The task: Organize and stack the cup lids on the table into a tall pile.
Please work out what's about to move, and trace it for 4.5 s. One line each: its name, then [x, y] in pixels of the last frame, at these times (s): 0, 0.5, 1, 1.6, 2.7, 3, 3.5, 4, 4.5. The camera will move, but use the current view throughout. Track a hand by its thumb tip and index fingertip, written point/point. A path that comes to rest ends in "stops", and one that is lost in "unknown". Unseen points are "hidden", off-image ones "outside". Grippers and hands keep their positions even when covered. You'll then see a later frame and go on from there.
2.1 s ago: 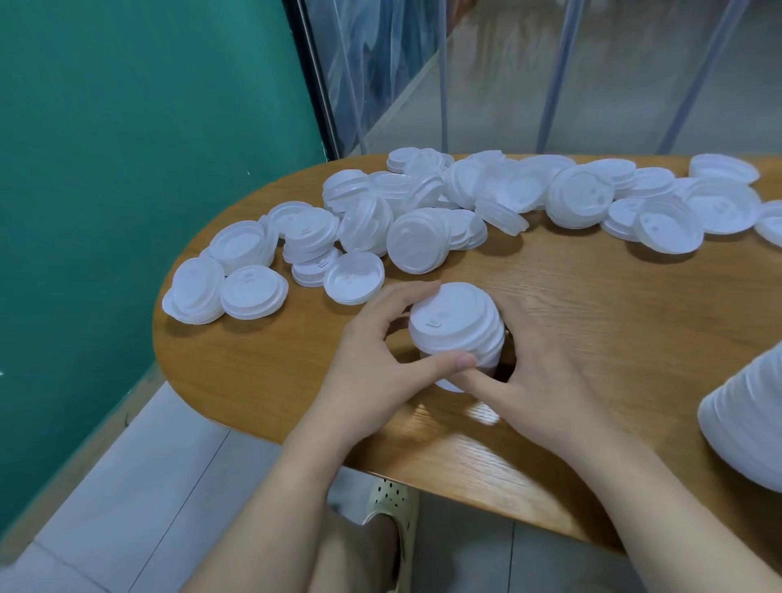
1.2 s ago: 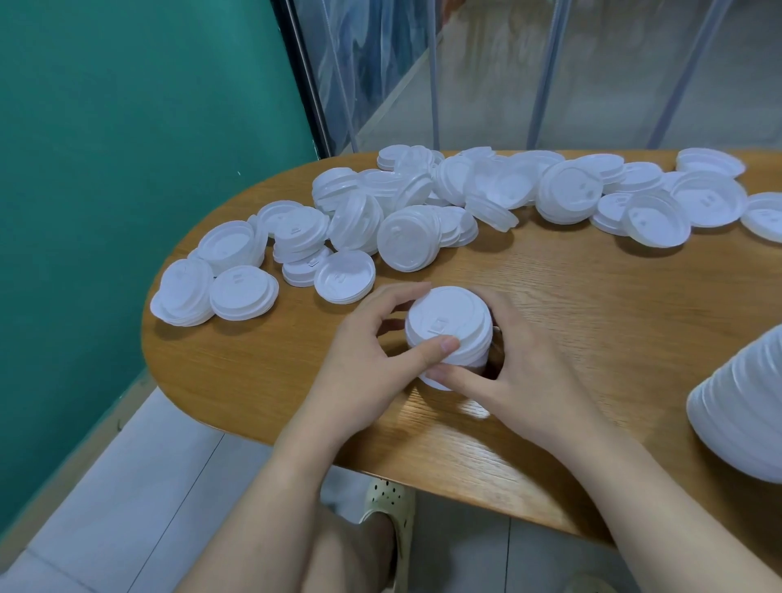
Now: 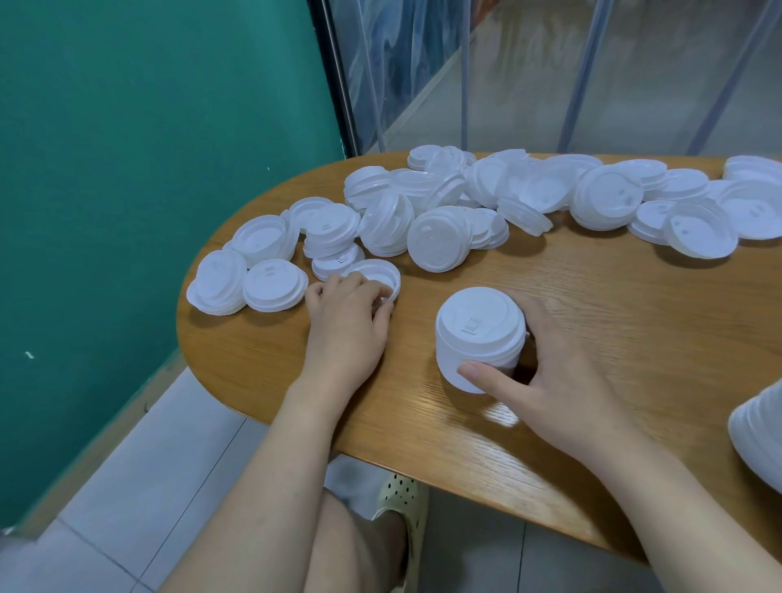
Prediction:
white plastic cup lid: [374, 279] [399, 286] [423, 268] [475, 309] [482, 317] [481, 316] [481, 316] [481, 316] hidden
white plastic cup lid: hidden [412, 312] [412, 312] [412, 312] [412, 312] [404, 306] [400, 301] [406, 261] [467, 301]
left hand: [388, 295]/[389, 293] [417, 316]/[397, 315] [405, 280]/[398, 267] [442, 297]/[446, 304] [463, 296]/[458, 306] [409, 304]/[400, 289] [402, 320]/[400, 323] [396, 285]/[387, 278] [431, 291]/[439, 292]

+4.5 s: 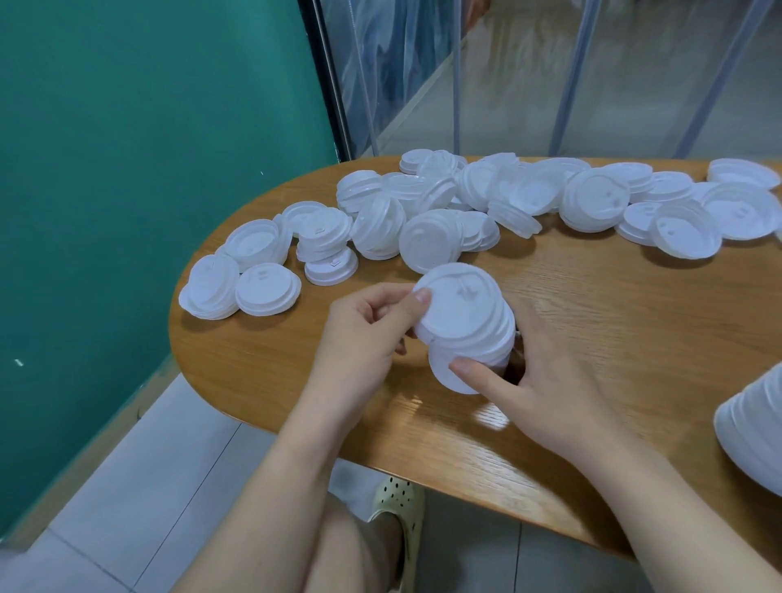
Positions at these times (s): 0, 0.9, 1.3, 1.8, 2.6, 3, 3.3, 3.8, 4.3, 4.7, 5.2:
white plastic cup lid: [456, 302] [474, 314] [468, 313] [422, 315] [422, 315] hidden hidden hidden hidden hidden hidden
white plastic cup lid: [266, 287] [266, 287] [266, 287] [266, 286] [320, 270] [377, 301] stops
white plastic cup lid: hidden hidden hidden hidden hidden [269, 293] [269, 293] [283, 291] [290, 287] [297, 281] [302, 290]
left hand: [422, 293]/[430, 294] [441, 299]/[439, 306] [435, 304]/[438, 304] [292, 292]/[246, 273] [332, 289]/[308, 252] [388, 329]/[363, 274] [389, 326]/[367, 273] [297, 306]/[290, 288] [294, 301]/[295, 296] [303, 293]/[294, 282] [299, 298]/[270, 266]
right hand: [449, 365]/[473, 303] [453, 371]/[484, 279] [449, 360]/[471, 306] [406, 364]/[427, 297] [368, 352]/[386, 286] [365, 352]/[383, 282] [366, 352]/[384, 286] stops

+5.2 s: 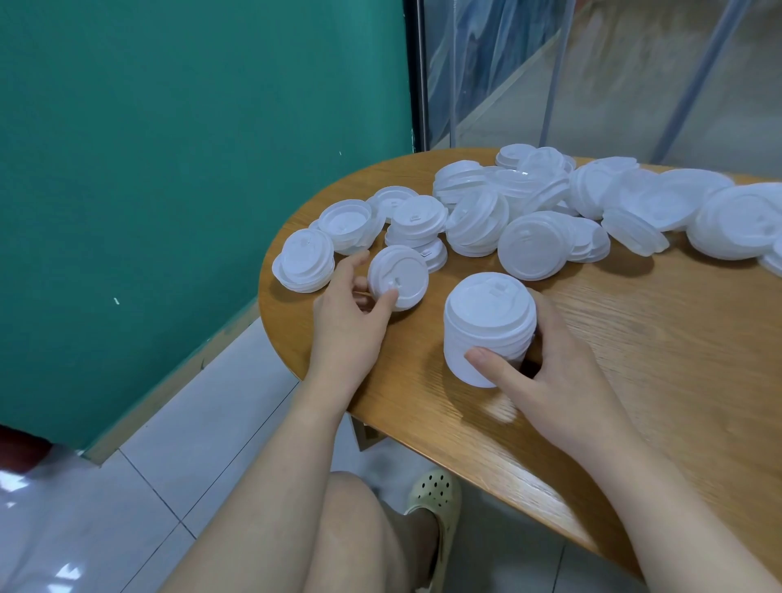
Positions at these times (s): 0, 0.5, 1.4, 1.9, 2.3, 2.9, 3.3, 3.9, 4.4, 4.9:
white plastic cup lid: [398, 278] [402, 301] [477, 282] [491, 304] [485, 299] [485, 299] [485, 299] hidden hidden hidden
white plastic cup lid: [305, 254] [305, 254] hidden hidden [311, 256] [330, 260] [374, 235] [478, 286] [484, 298] [483, 296]
left hand: [392, 286]/[368, 249] [427, 315]/[387, 270] [483, 305]/[459, 249] [508, 331]/[482, 271] [355, 266]/[330, 240] [353, 273]/[324, 250] [396, 268]/[371, 220] [488, 325]/[471, 260] [492, 332]/[483, 263] [411, 316]/[374, 260]

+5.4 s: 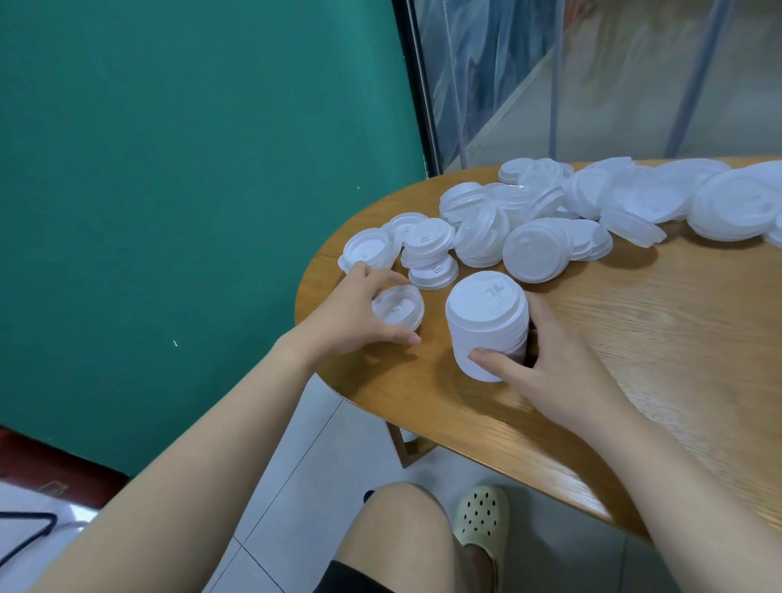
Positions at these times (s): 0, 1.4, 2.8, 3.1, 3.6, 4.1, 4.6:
white plastic cup lid: [398, 308] [461, 281] [485, 300] [482, 296] [482, 296] [482, 296] hidden
white plastic cup lid: hidden [403, 317] [403, 317] [403, 317] [398, 303] [420, 248] [456, 253]
left hand: [422, 338]/[409, 278] [447, 254]/[458, 252] [492, 277]/[482, 286] [420, 291]/[415, 275] [416, 332]/[402, 267] [442, 288]/[425, 214] [477, 296]/[444, 229]
right hand: [472, 356]/[493, 290] [473, 355]/[493, 295] [469, 359]/[504, 273] [469, 353]/[501, 271] [467, 353]/[489, 284] stops

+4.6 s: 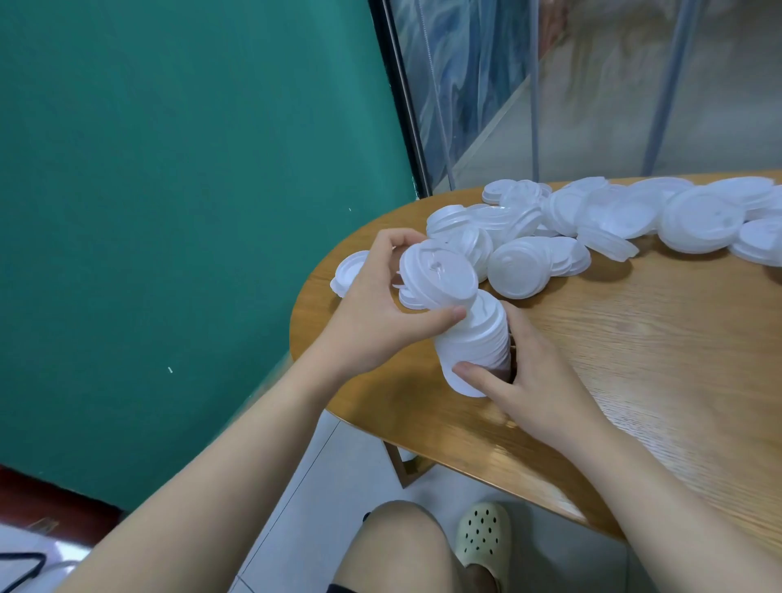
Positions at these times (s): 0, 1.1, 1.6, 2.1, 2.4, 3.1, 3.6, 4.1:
white plastic cup lid: [437, 275] [469, 314] [562, 289] [562, 289] [562, 289] hidden hidden hidden
white plastic cup lid: [470, 246] [470, 246] [470, 246] [479, 258] [466, 255] [553, 286] stops
left hand: [460, 315]/[427, 253] [486, 346]/[455, 301] [458, 248]/[443, 236] [488, 269]/[475, 246] [485, 265]/[449, 234] [565, 316]/[543, 260] [484, 260]/[469, 240] [470, 284]/[473, 279]
right hand: [456, 367]/[471, 304] [454, 370]/[474, 302] [499, 356]/[519, 288] [548, 355]/[565, 293] [546, 354]/[566, 295] [536, 344]/[558, 278] [535, 352]/[558, 281] [534, 351]/[558, 285]

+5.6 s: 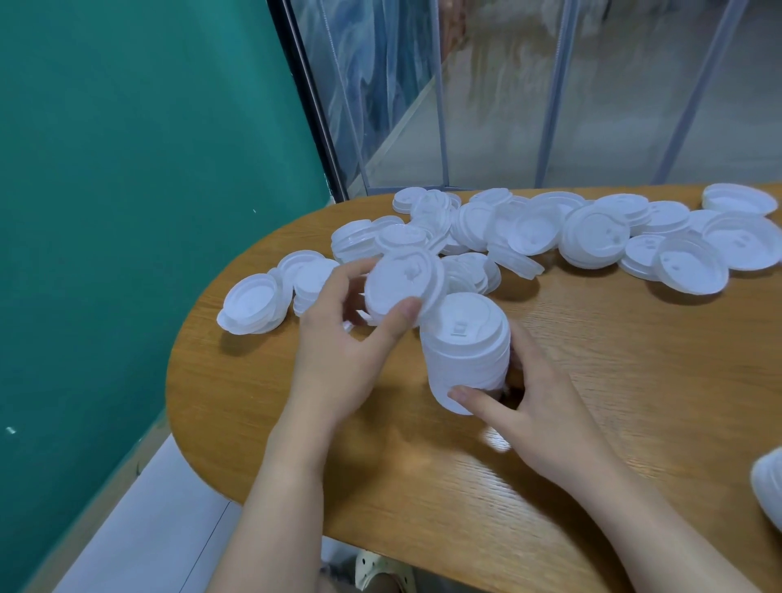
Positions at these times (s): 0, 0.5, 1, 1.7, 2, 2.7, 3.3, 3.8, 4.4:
white plastic cup lid: [404, 286] [464, 322] [464, 319] [464, 319] [464, 319] [464, 319] [464, 319] [464, 319] hidden
white plastic cup lid: hidden [375, 293] [379, 296] [376, 307] [377, 313] [362, 317] [374, 325] [376, 299] [467, 317]
white plastic cup lid: hidden hidden hidden hidden [396, 320] [400, 338] stops
left hand: [417, 299]/[387, 265] [474, 338]/[453, 295] [382, 311]/[381, 287] [395, 332]/[376, 332] [408, 334]/[380, 332] [400, 313]/[357, 335] [399, 328]/[362, 295] [402, 309]/[357, 278] [497, 337]/[457, 281]

